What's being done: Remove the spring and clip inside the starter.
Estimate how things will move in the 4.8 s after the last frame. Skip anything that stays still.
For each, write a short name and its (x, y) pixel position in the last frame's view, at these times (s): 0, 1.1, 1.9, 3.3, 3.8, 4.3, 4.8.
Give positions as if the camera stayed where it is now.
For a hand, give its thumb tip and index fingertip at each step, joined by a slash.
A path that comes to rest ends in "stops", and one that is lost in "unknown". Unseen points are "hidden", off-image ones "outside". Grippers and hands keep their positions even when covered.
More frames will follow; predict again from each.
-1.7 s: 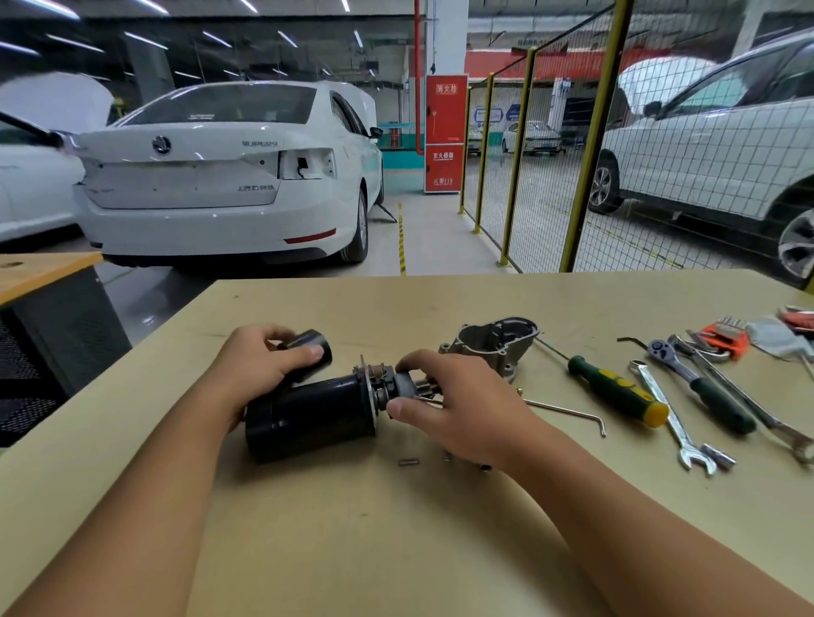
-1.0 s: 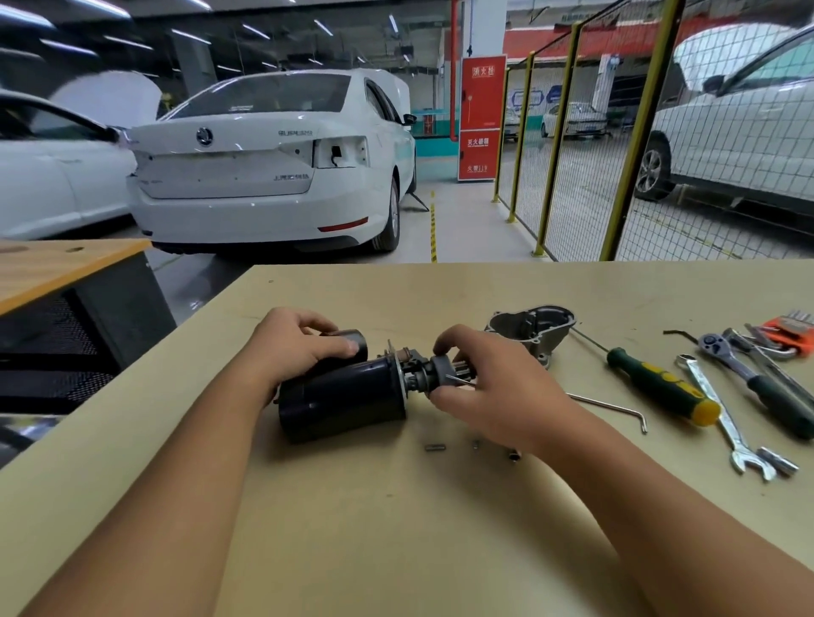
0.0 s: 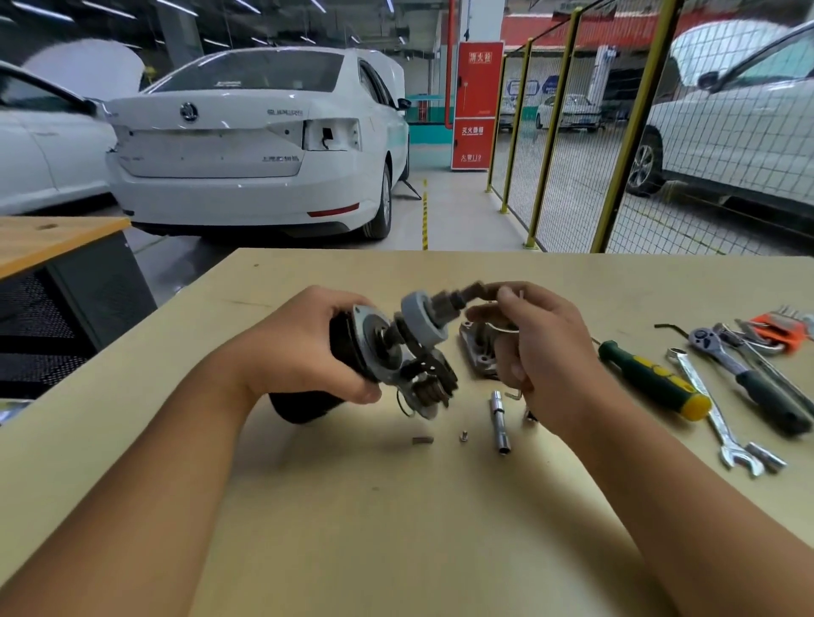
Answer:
black cylindrical starter motor body: (318, 382) (356, 373) (350, 376) (337, 380) (341, 381) (351, 379) (350, 383)
pinion drive shaft with metal plate: (417, 323) (396, 272) (355, 276) (298, 261) (316, 267) (340, 255) (330, 270)
black coil spring: (408, 401) (477, 462) stops
black plastic fork lever: (432, 361) (428, 297) (410, 293) (381, 258) (392, 270) (397, 267) (393, 273)
copper cylindrical plunger: (426, 391) (446, 338) (430, 323) (408, 279) (418, 289) (436, 283) (437, 283)
long thin metal through-bolt: (506, 331) (488, 325) hidden (463, 306) hidden hidden hidden
left hand: (369, 396)/(381, 350) (400, 350)/(399, 304) (402, 316)/(389, 257) (380, 281)/(354, 231) (388, 287)/(368, 234) (398, 336)/(383, 250) (374, 350)/(374, 250)
right hand: (502, 294)/(479, 300) (439, 310)/(438, 310) (427, 303)/(422, 291) (403, 298)/(399, 272) (405, 301)/(396, 297) (426, 286)/(417, 291) (436, 290)/(421, 289)

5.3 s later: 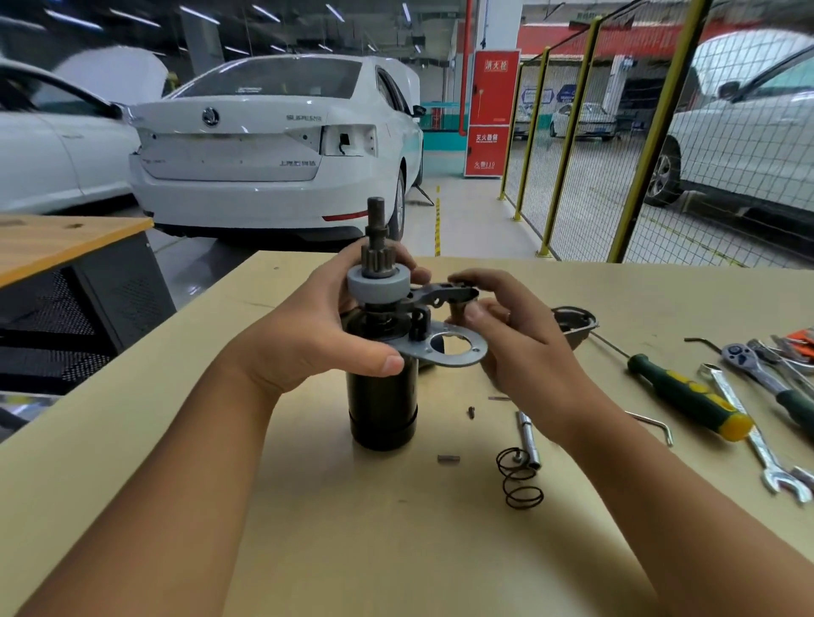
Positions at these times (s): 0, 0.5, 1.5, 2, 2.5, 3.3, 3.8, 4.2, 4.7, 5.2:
black cylindrical starter motor body: (383, 394) (382, 392) (371, 371) (396, 403) (396, 403) (396, 403) (396, 403) (396, 403) (374, 371) (371, 380)
pinion drive shaft with metal plate: (378, 284) (383, 284) (358, 274) (367, 262) (367, 262) (367, 262) (367, 262) (367, 262) (368, 269) (366, 263)
black plastic fork lever: (432, 295) (438, 297) (504, 306) (528, 283) (445, 295) (433, 249) (463, 380) (464, 393) (459, 401) (459, 401)
copper cylindrical plunger: (463, 308) hidden hidden (518, 353) (498, 323) (589, 308) (503, 378) (517, 399) hidden hidden
left hand: (394, 358)/(407, 267) (410, 302)/(412, 268) (396, 268)/(374, 246) (376, 239)/(344, 207) (462, 278)/(447, 274) (414, 219)/(423, 239) (484, 381)/(486, 376) (503, 399)/(519, 379) (385, 254)/(377, 244) (378, 234)/(378, 231)
right hand: (468, 306)/(447, 278) (464, 295)/(447, 308) (490, 318)/(505, 318) (520, 284)/(488, 326) (465, 332)/(482, 338) (580, 280)/(533, 319) (488, 394)/(498, 367) (495, 386)/(508, 361) (442, 311)/(440, 275) (419, 332)/(431, 322)

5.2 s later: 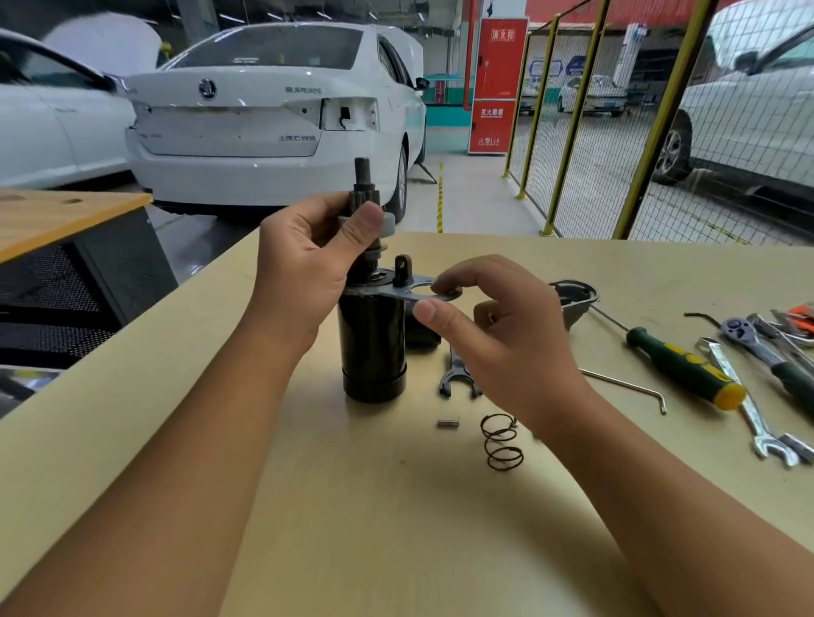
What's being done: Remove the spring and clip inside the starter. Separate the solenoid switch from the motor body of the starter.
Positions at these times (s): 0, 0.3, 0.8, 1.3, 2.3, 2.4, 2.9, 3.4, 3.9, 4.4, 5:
black cylindrical starter motor body: (373, 347) (367, 347) (368, 352) (347, 323) (346, 345) (347, 345) (372, 353) (376, 351) (386, 365) (393, 367) (407, 365)
pinion drive shaft with metal plate: (368, 229) (371, 235) (371, 241) (316, 252) (374, 276) (376, 277) (324, 314) (314, 324) (317, 356) (318, 352) (290, 320)
left hand: (380, 201)/(380, 199) (366, 206)/(381, 219) (382, 346)/(376, 226) (371, 285)/(349, 288) (318, 360)/(378, 309) (322, 360)/(378, 306) (336, 386)/(358, 245) (326, 390)/(355, 262) (348, 424)/(366, 262) (354, 404)/(367, 281) (319, 363)/(307, 240)
right hand: (420, 300)/(433, 291) (444, 293)/(431, 274) (463, 308)/(455, 308) (482, 308)/(477, 310) (582, 368)/(573, 348) (577, 372)/(572, 353) (345, 392)/(372, 312) (374, 388)/(383, 329) (373, 408)/(388, 340) (389, 407)/(394, 336) (409, 407)/(408, 328)

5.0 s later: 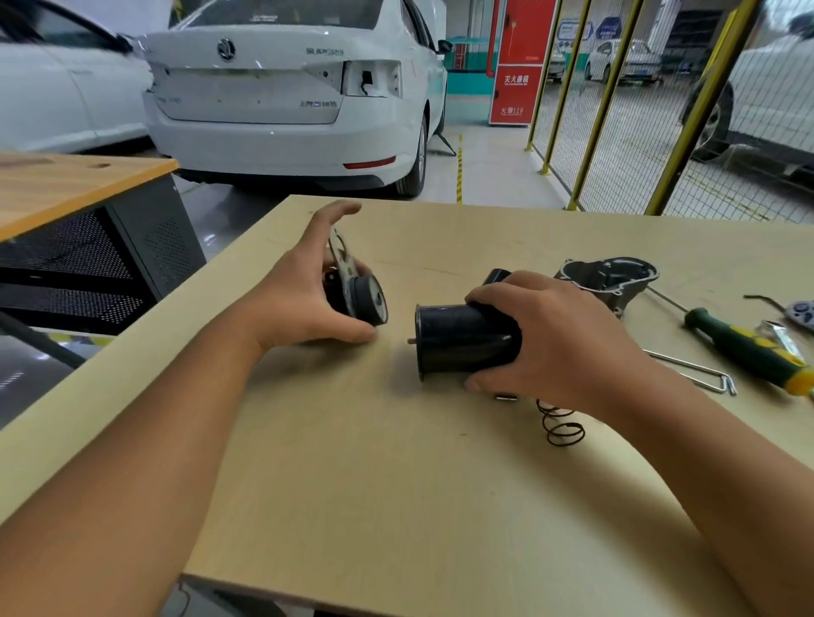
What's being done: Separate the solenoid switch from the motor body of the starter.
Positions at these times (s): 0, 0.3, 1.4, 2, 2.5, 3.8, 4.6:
black cylindrical starter motor body: (467, 340) (471, 341) (453, 306) (457, 302) (460, 313) (458, 313) (453, 313)
pinion drive shaft with metal plate: (350, 290) (353, 285) (365, 246) stops
slim chrome socket tool: (604, 383) (604, 383) (604, 383) (604, 383) (604, 383) (616, 379) (512, 240)
left hand: (372, 335)/(362, 207) (343, 298)/(407, 216) (473, 351)/(471, 258) (488, 321)/(485, 236) (467, 261)/(467, 265) (476, 298)/(485, 279) (467, 289)/(484, 255)
right hand: (470, 382)/(465, 302) (487, 392)/(482, 308) (479, 281)/(489, 251) (478, 237)/(479, 235) (579, 243)/(573, 246) (599, 367)/(628, 373) (489, 229)/(495, 238)

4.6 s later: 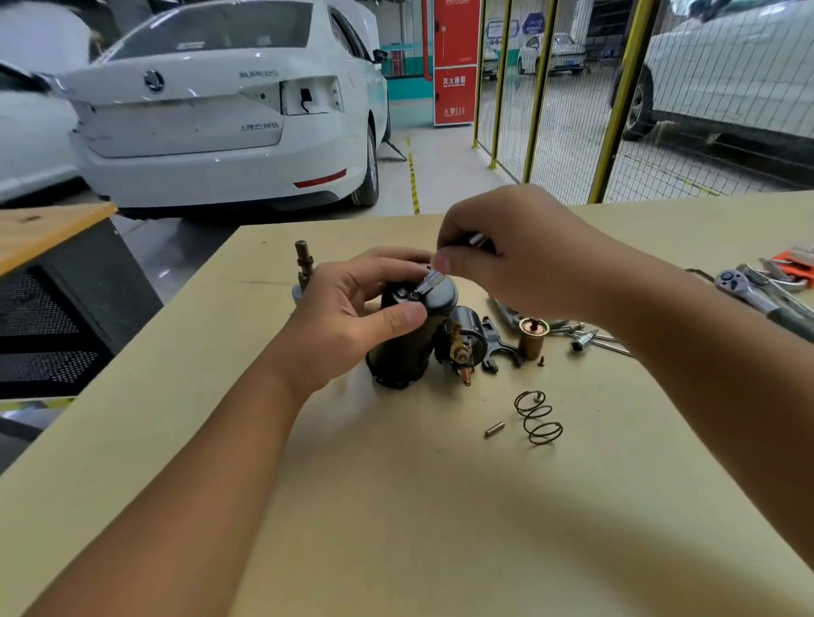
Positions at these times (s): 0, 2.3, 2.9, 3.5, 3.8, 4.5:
slim chrome socket tool: (452, 262) (400, 287) (408, 272) (414, 257) (430, 256) (437, 239)
right hand: (431, 251)/(439, 259) (361, 163)/(396, 214) (373, 219)/(361, 206) (407, 242)/(404, 240) (382, 226)/(446, 218) (409, 244)/(426, 234)

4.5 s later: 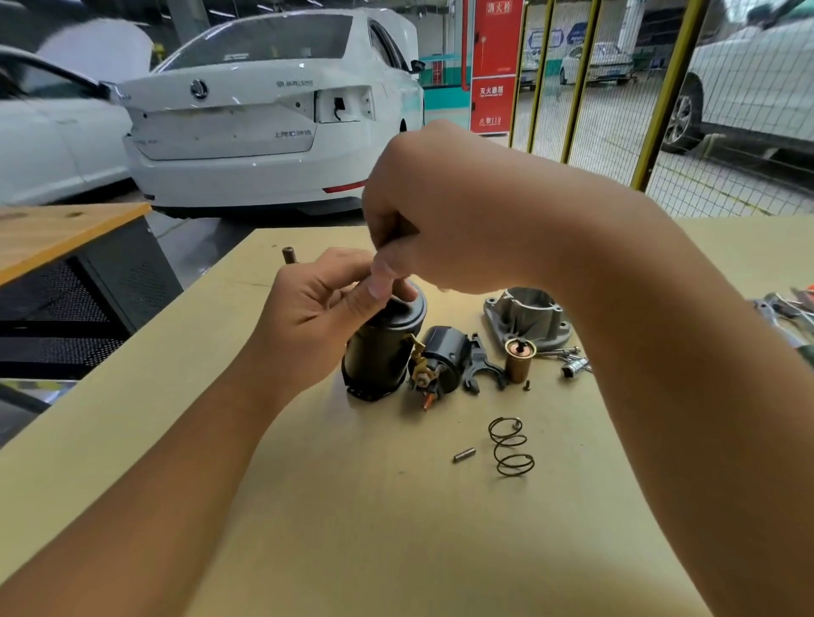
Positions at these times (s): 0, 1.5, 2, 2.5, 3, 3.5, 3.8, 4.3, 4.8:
slim chrome socket tool: (389, 252) hidden hidden hidden hidden hidden hidden (384, 272) (381, 268)
left hand: (388, 280)/(406, 276) (401, 287)/(395, 286) (404, 287)/(396, 279) (412, 296)/(399, 277) (397, 290)/(397, 269) (388, 290)/(386, 281) (388, 296)/(389, 279) (388, 301)/(390, 289) (386, 296)/(385, 290)
right hand: (373, 255)/(390, 245) (348, 257)/(373, 243) (373, 260)/(391, 251) (363, 257)/(378, 248) (372, 270)/(380, 262) (349, 261)/(358, 252) (373, 272)/(368, 255) (391, 264)/(368, 262) (389, 278)/(369, 276)

